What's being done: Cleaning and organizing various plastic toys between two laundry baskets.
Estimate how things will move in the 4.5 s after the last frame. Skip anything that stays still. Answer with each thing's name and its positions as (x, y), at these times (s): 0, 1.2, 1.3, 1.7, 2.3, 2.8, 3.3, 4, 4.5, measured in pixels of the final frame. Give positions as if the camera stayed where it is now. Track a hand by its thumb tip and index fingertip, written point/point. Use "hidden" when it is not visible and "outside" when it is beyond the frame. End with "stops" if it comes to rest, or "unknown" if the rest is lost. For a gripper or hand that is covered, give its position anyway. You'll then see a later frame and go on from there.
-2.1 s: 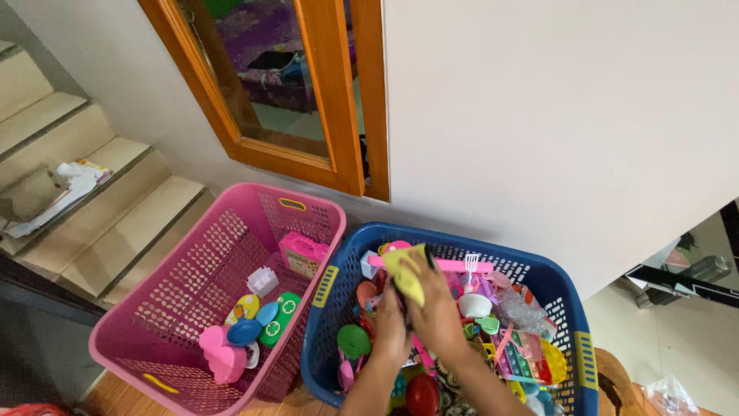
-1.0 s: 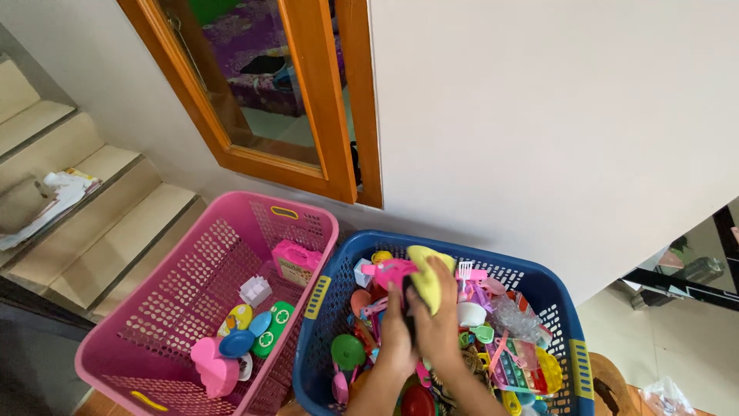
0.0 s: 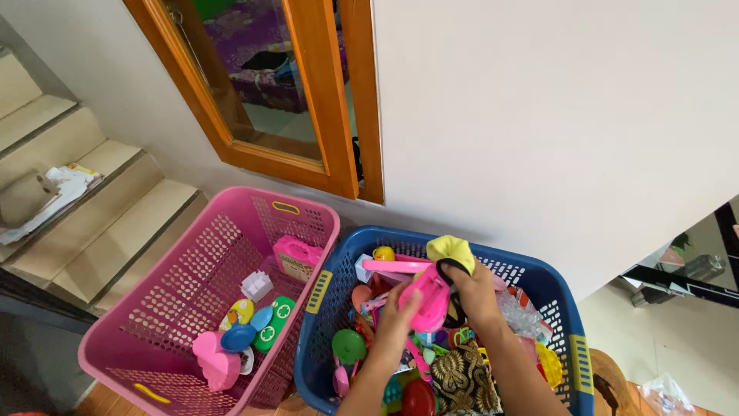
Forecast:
yellow and black cleaning cloth: (451, 263) (369, 280) (336, 272) (255, 268) (278, 278) (272, 278) (293, 263) (497, 325) (496, 322)
pink toy phone: (425, 298) (312, 282) (298, 286) (254, 293) (244, 281) (277, 300) (263, 300) stops
white toy cup: (471, 309) (471, 309) (471, 309) (471, 309) (471, 309) (471, 309) (471, 309) (466, 302) (441, 299)
left hand: (416, 289)/(414, 279) (321, 281)/(317, 273) (302, 279)/(310, 274) (245, 283)/(256, 279) (237, 276)/(244, 282) (270, 297)/(264, 297) (289, 261)/(290, 254) (460, 298)/(458, 278) (429, 288)/(430, 292)
right hand: (443, 268)/(441, 257) (367, 275)/(365, 265) (335, 278)/(332, 273) (256, 274)/(256, 256) (285, 286)/(280, 267) (276, 290)/(275, 267) (297, 275)/(298, 247) (500, 334)/(514, 318) (499, 320)/(502, 310)

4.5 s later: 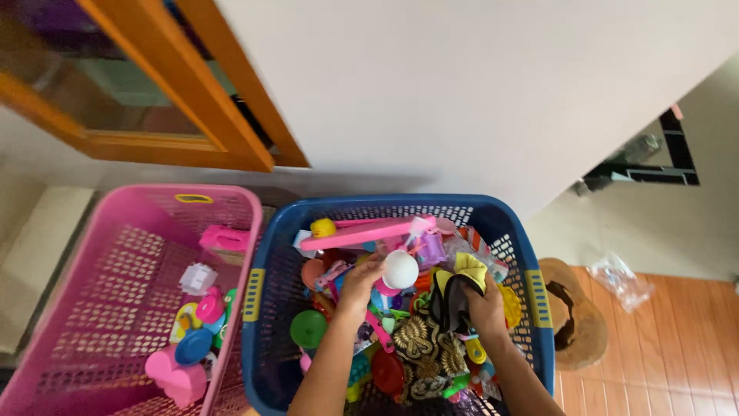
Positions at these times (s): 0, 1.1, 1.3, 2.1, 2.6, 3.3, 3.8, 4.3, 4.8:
yellow and black cleaning cloth: (458, 285) (430, 290) (378, 345) (447, 267) (407, 270) (410, 283) (302, 336) (243, 350) (210, 344)
white toy cup: (400, 269) (374, 303) (376, 292) (391, 287) (397, 285) (389, 301) (308, 313) (237, 305) (199, 336)
left hand: (383, 266)/(385, 269) (355, 314)/(369, 281) (356, 286)/(383, 286) (379, 293)/(385, 291) (408, 313)/(417, 296) (375, 326)/(348, 301) (284, 298)/(306, 288) (215, 321)/(230, 304) (163, 330)/(199, 318)
right hand: (461, 284)/(463, 271) (434, 304)/(430, 267) (388, 378)/(371, 319) (445, 256)/(441, 257) (408, 266)/(395, 268) (397, 290)/(392, 279) (306, 366)/(303, 309) (225, 357)/(227, 334) (181, 331)/(186, 325)

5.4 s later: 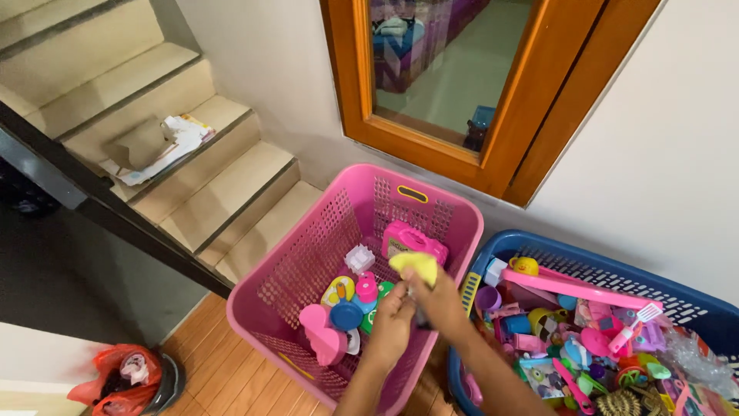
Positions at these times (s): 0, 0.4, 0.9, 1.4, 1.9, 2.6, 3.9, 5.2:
yellow and black cleaning cloth: (416, 272) (418, 271) (434, 269) (451, 284) (599, 324) (657, 371) (570, 284) (586, 283)
white toy cup: (412, 278) (396, 265) (380, 277) (365, 288) (352, 299) stops
small blue and white toy cup: (575, 354) (575, 354) (575, 354) (575, 354) (568, 343) (559, 329) (552, 310) (591, 303)
left hand: (413, 297)/(418, 284) (394, 274)/(402, 265) (379, 284)/(382, 284) (371, 283)/(369, 274) (503, 291)/(502, 277) (571, 342)/(553, 319) (555, 329)/(548, 302) (571, 293)/(582, 288)
right hand: (410, 272)/(408, 266) (401, 277)/(412, 259) (424, 265)/(426, 257) (448, 273)/(448, 269) (590, 313)/(595, 309) (638, 378)/(669, 357) (560, 286)/(563, 270) (600, 269)/(564, 280)

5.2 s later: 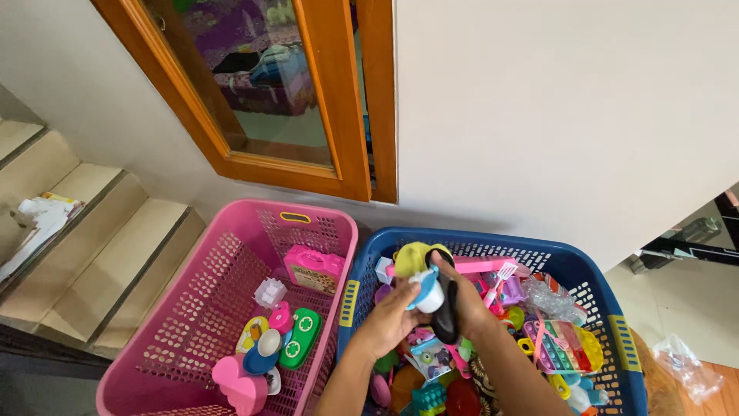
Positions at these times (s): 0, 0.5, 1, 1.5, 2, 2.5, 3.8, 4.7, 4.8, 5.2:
yellow and black cleaning cloth: (427, 272) (433, 279) (423, 274) (458, 257) (390, 285) (320, 291) (328, 282) (466, 289) (465, 291) (480, 274)
small blue and white toy cup: (426, 291) (407, 268) (413, 287) (426, 287) (375, 305) (313, 293) hidden (265, 342) stops
purple toy cup: (383, 296) (383, 296) (383, 296) (383, 296) (383, 296) (383, 296) (383, 296) (391, 281) (405, 288) (432, 284)
left hand: (412, 286)/(428, 277) (407, 277)/(419, 272) (420, 298)/(422, 286) (432, 305)/(418, 278) (381, 320)/(371, 295) (306, 307)/(308, 304) (284, 298)/(287, 294) (404, 295)/(403, 291) (408, 291)/(408, 289) (426, 292)/(428, 290)
right hand: (435, 256)/(410, 275) (429, 284)/(426, 261) (423, 290)/(417, 265) (468, 247)/(452, 244) (385, 284)/(379, 271) (319, 291)/(316, 281) (326, 287)/(329, 281) (461, 319)/(471, 281) (465, 320)/(470, 282) (483, 278)/(491, 261)

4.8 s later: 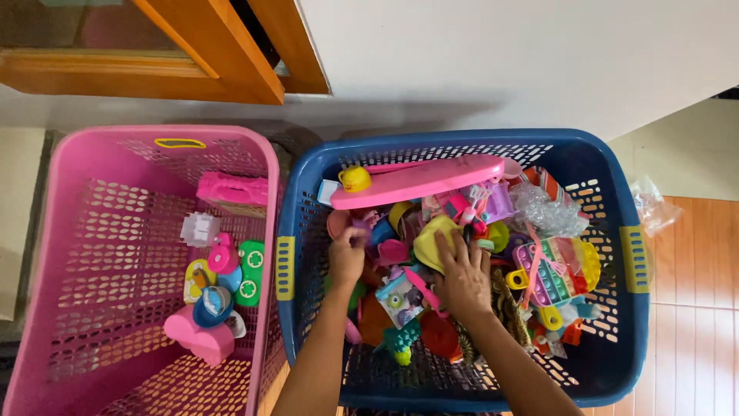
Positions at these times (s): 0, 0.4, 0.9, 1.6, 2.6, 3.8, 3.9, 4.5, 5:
yellow and black cleaning cloth: (435, 243) (456, 233) (387, 257) (398, 316) (407, 302) (424, 323) (441, 302) (390, 272) (329, 272)
purple toy cup: (359, 235) (392, 245) (397, 275) (366, 283) (346, 309) (375, 306) (359, 296) (385, 309) (330, 321)
left hand: (364, 236)/(363, 233) (385, 257)/(387, 251) (403, 302)/(408, 290) (358, 307)/(365, 288) (316, 285)/(345, 272) (340, 287)/(357, 275) (349, 292)/(352, 276) (389, 314)/(394, 308) (336, 313)/(350, 306)
right hand: (436, 278)/(440, 232) (461, 244)/(470, 210) (392, 237)/(378, 239) (395, 337)/(398, 283) (415, 304)/(418, 271) (395, 314)/(391, 287) (421, 282)/(417, 269) (392, 251)/(372, 253) (329, 282)/(335, 268)

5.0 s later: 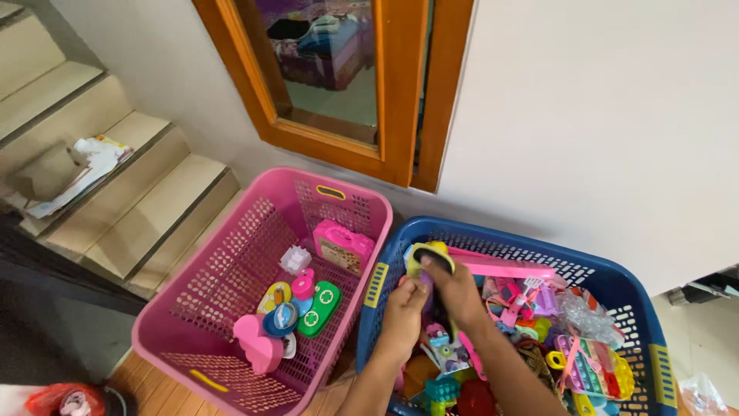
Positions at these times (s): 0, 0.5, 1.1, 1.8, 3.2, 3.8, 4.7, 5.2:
yellow and black cleaning cloth: (430, 259) (374, 265) (333, 260) (334, 268) (551, 307) (574, 274) (548, 298) (591, 310)
purple toy cup: (425, 283) (361, 272) (303, 283) (280, 278) (309, 275) stops
rainbow pop-it toy: (587, 366) hidden hidden hidden (512, 305) (443, 278) (434, 279) (434, 279)
crumpled clear plastic wrap: (589, 318) (589, 318) hidden hidden (633, 254) (633, 237) stops
brown batik cloth: (533, 367) (533, 367) (533, 367) (533, 367) (493, 368) (427, 322) stops
small pink and lilac toy: hidden hidden hidden hidden hidden hidden (520, 279) (535, 321)
left hand: (425, 287)/(434, 289) (364, 280)/(373, 270) (302, 290)/(306, 288) (288, 287)/(289, 283) (540, 337)/(512, 287) (450, 294)/(433, 256) (522, 317)/(525, 295) (532, 327)/(525, 333)
right hand: (430, 261)/(431, 262) (367, 268)/(376, 251) (328, 263)/(337, 251) (335, 275)/(337, 256) (538, 326)/(555, 300) (572, 277)/(577, 263) (543, 288)/(546, 284) (598, 325)/(598, 297)

